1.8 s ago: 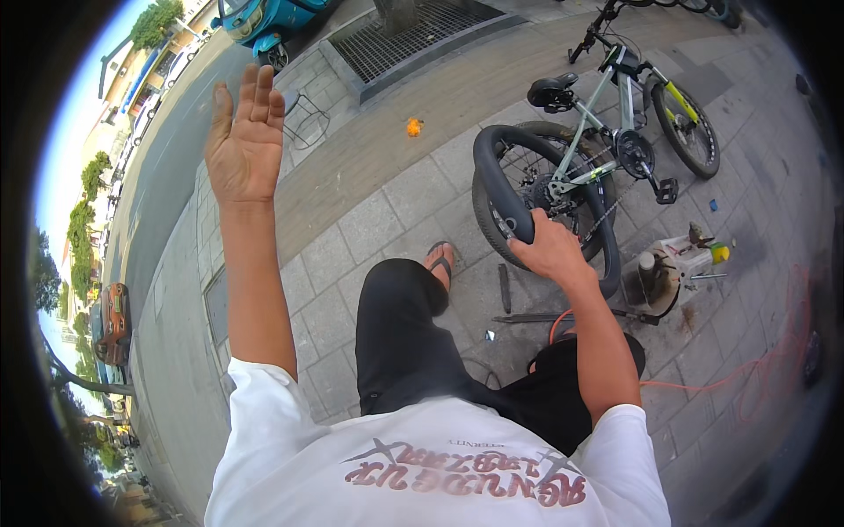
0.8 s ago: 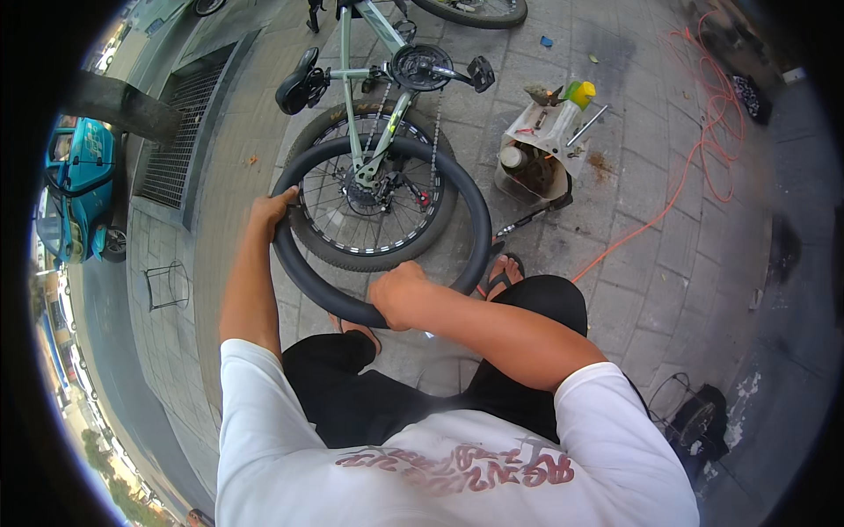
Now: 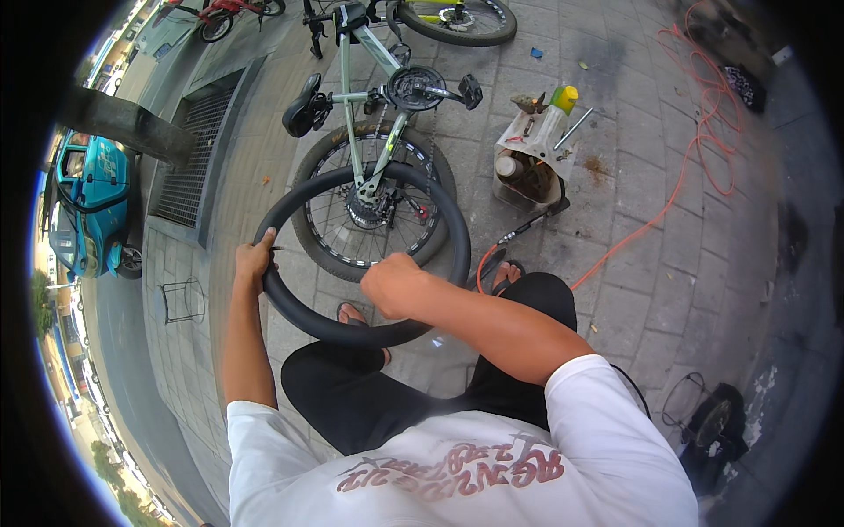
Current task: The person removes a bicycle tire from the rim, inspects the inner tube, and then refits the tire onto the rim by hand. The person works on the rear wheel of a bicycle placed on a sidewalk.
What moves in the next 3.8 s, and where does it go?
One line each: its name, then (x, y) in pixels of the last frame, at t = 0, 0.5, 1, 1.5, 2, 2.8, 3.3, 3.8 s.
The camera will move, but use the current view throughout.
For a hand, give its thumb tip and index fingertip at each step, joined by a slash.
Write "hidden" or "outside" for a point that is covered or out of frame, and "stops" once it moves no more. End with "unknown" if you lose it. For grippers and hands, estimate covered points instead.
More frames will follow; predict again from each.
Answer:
black bicycle inner tube: (303, 318) (361, 330) (373, 323) (390, 323) (399, 305) (379, 300) (354, 302) (352, 302)
small metal valve tool: hidden hidden hidden hidden hidden (396, 184) (341, 215) (336, 230)
left hand: (275, 228)/(270, 250) (323, 249)/(330, 263) (323, 238)/(337, 254) (328, 243)/(344, 262) (342, 232)/(353, 249) (341, 235)/(347, 241) (321, 230)/(326, 240) (319, 229)/(323, 239)
right hand: (384, 302)/(386, 297) (495, 172)/(504, 187) (569, 157)/(571, 171) (568, 156)/(571, 167) (564, 142)/(559, 150) (390, 188)/(395, 191) (344, 219)/(344, 214) (344, 228)/(343, 224)

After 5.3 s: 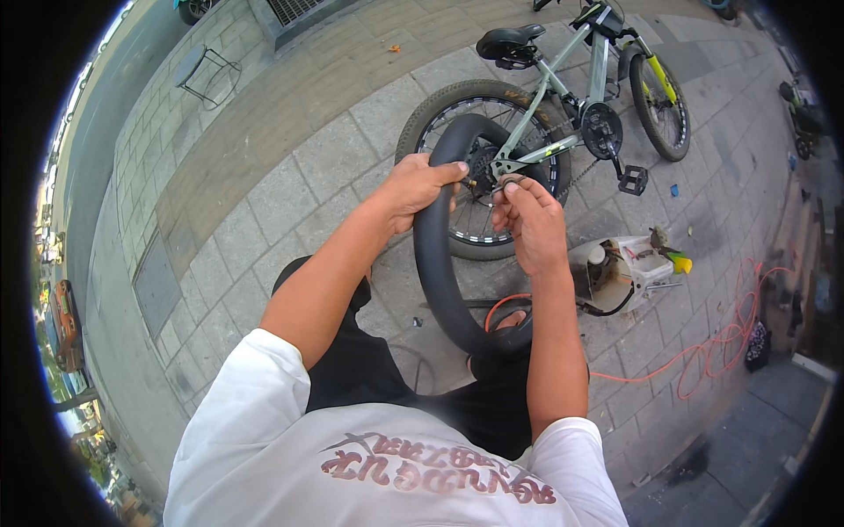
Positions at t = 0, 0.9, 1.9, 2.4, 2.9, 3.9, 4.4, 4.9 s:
black bicycle inner tube: (433, 257) (441, 267) (446, 268) (444, 257) (464, 252) (453, 263) (445, 258) (444, 257)
small metal valve tool: (502, 186) (478, 185) (482, 182) (478, 177) (495, 180) (490, 181) (483, 184) (482, 184)
left hand: (467, 168)/(457, 178) (465, 167)/(458, 181) (474, 171)/(469, 178) (472, 169)/(466, 176) (481, 177)/(480, 173) (476, 173)/(474, 178) stops
right hand: (510, 185)/(500, 180) (482, 192)/(479, 191) (482, 186)/(483, 186) (478, 182)/(480, 185) (482, 186)/(492, 186) (476, 188)/(487, 190) (470, 189)/(481, 189) (469, 188)/(480, 190)

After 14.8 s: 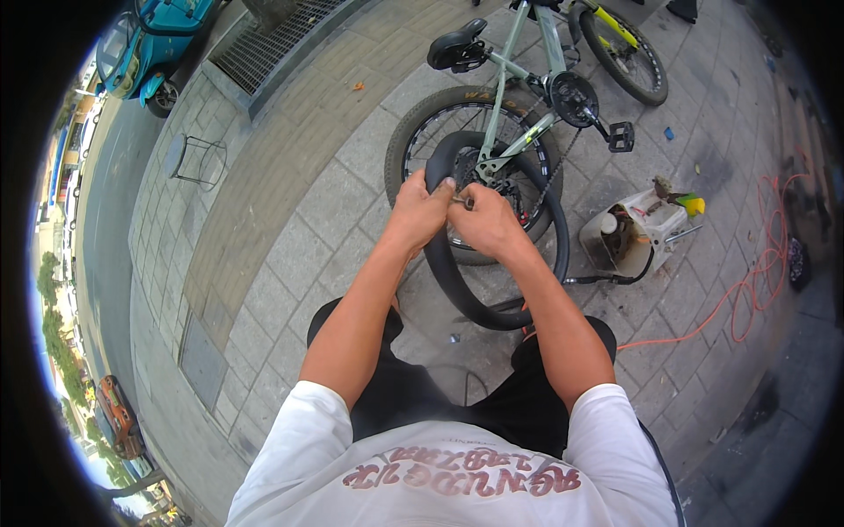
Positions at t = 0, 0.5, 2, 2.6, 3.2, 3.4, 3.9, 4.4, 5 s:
black bicycle inner tube: (442, 263) (442, 262) (434, 251) (418, 255) (377, 265) (375, 261) (382, 257) (398, 260) (415, 266)
small metal valve tool: (464, 202) (464, 201) (456, 187) (440, 190) (384, 211) (380, 209) (389, 204) (584, 203) (665, 250)
left hand: (451, 181)/(448, 180) (454, 180)/(449, 179) (450, 166)/(440, 157) (423, 172)/(409, 155) (364, 196)/(353, 180) (358, 190)/(349, 175) (362, 183)/(356, 171) (399, 171)/(386, 164) (428, 178)/(411, 165)
right hand: (452, 208)/(461, 208) (452, 207)/(463, 209) (445, 194)/(451, 196) (424, 197)/(428, 197) (371, 224)/(380, 220) (363, 221)/(376, 217) (372, 218)/(383, 210) (594, 216)/(575, 203) (668, 254)/(666, 254)

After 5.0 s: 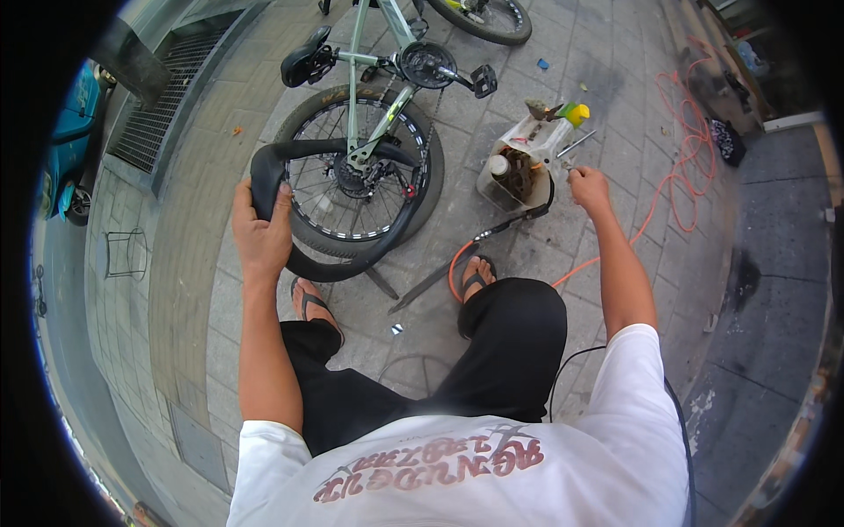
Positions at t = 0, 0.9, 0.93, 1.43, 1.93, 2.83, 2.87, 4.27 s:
black bicycle inner tube: (303, 266) (316, 275) (311, 276) (339, 278) (341, 275) (284, 259) (284, 259) (238, 235)
left hand: (286, 183)/(271, 178) (301, 183)/(281, 181) (292, 182)/(277, 183) (299, 210)/(291, 209) (301, 243)/(300, 229) (246, 206)/(249, 206) (247, 205)/(250, 205) (204, 218)/(216, 189)
right hand: (571, 170)/(571, 171) (564, 175)/(563, 166) (565, 178)/(565, 166) (594, 308)/(592, 302) (460, 373)/(465, 359) (411, 229)/(419, 224) (412, 233)/(420, 229) (405, 253)/(389, 235)

